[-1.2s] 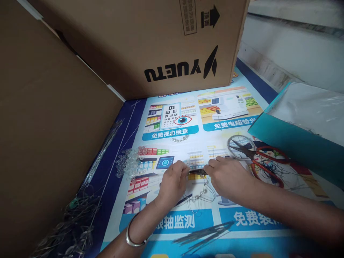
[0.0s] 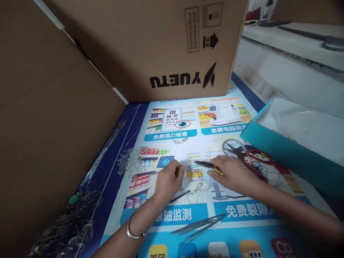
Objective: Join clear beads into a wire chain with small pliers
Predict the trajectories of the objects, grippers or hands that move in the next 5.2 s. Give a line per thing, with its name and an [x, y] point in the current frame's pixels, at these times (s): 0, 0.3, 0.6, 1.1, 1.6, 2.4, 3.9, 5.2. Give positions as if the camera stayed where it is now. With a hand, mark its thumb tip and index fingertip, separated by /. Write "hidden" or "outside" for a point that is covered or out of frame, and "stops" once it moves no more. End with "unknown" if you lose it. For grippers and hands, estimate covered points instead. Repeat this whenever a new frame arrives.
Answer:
small yellow-handled pliers: [210, 166] [211, 175] [209, 182] [207, 171] [201, 170] [200, 171] [199, 172] [198, 174]
left hand: [182, 167]/[180, 171] [184, 170]/[183, 173] [185, 172]/[185, 175] [184, 171]/[186, 173] [185, 173]/[190, 168] [189, 167]/[190, 167] [187, 171]/[188, 171] [186, 171]/[188, 172]
right hand: [211, 171]/[212, 165] [213, 181]/[217, 176] [213, 188]/[218, 182] [212, 178]/[215, 174] [209, 173]/[211, 172] [211, 173]/[211, 172] [206, 177]/[206, 174] [206, 177]/[206, 176]

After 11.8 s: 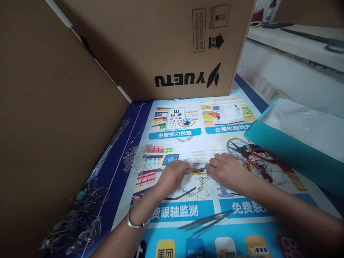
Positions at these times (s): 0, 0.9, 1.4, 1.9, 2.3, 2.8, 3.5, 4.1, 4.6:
small yellow-handled pliers: [202, 170] [202, 170] [203, 169] [203, 170] [204, 172] [204, 172] [204, 164] stops
clear bead and wire chain: [196, 186] [193, 184] [194, 183] [195, 185] [195, 187] [196, 186] [196, 176] [197, 174] [194, 178]
left hand: [188, 170]/[191, 171] [186, 172]/[189, 172] [185, 173]/[190, 174] [186, 175]/[191, 176] [187, 177]/[193, 178] [187, 176]/[193, 177] [185, 174]/[191, 173] [189, 177]/[192, 177] [187, 173]/[190, 171]
right hand: [211, 171]/[212, 171] [208, 172]/[209, 169] [211, 169]/[212, 169] [210, 173]/[210, 170] [210, 176]/[212, 172] [211, 174]/[212, 172] [204, 171]/[199, 163] [207, 171]/[201, 163] [201, 172]/[196, 167]

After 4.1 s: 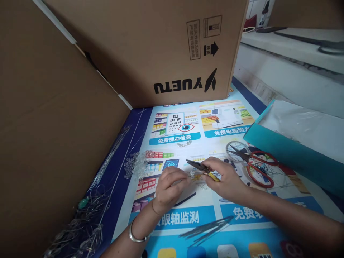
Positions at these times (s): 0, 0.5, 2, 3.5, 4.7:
small yellow-handled pliers: [205, 169] [203, 169] [201, 172] [202, 176] [203, 177]
clear bead and wire chain: [196, 180] [193, 183] [196, 183] [196, 190] [196, 190]
right hand: [206, 176]/[199, 168] [200, 178]/[195, 172] [214, 173]/[208, 169] [213, 177]/[211, 176] [214, 179]/[214, 178]

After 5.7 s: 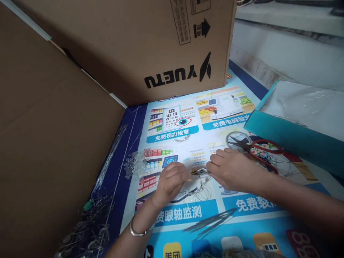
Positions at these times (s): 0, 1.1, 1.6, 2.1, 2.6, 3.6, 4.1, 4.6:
small yellow-handled pliers: [203, 171] [208, 167] [208, 166] [208, 157] [208, 160] [207, 156] stops
clear bead and wire chain: [196, 186] [199, 177] stops
left hand: [187, 179]/[192, 179] [188, 183]/[194, 181] [189, 184]/[194, 183] [185, 169]/[186, 168] [186, 171]/[187, 170] [188, 167]/[187, 168] stops
right hand: [214, 171]/[214, 170] [210, 172]/[204, 168] [209, 173]/[204, 166] [209, 165]/[204, 160] [207, 166]/[202, 164] [206, 160]/[203, 159] stops

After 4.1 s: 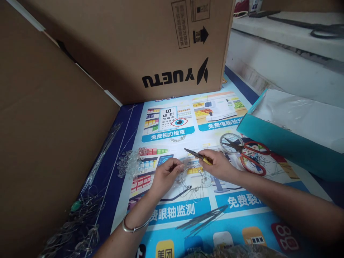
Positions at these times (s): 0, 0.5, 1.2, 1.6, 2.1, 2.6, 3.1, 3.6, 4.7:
left hand: [183, 166]/[182, 168] [183, 167]/[184, 167] [180, 164]/[181, 163] [180, 163]/[179, 163] [181, 167]/[183, 167] [182, 179]/[187, 169] [181, 182]/[182, 165] [182, 184]/[183, 165] [164, 184]/[168, 174]
right hand: [201, 161]/[197, 159] [202, 161]/[198, 157] [202, 159]/[199, 150] [203, 158]/[198, 152] [195, 186]/[190, 169] [199, 181]/[189, 165] [202, 180]/[194, 161] [203, 171]/[198, 162] [216, 156]/[209, 154]

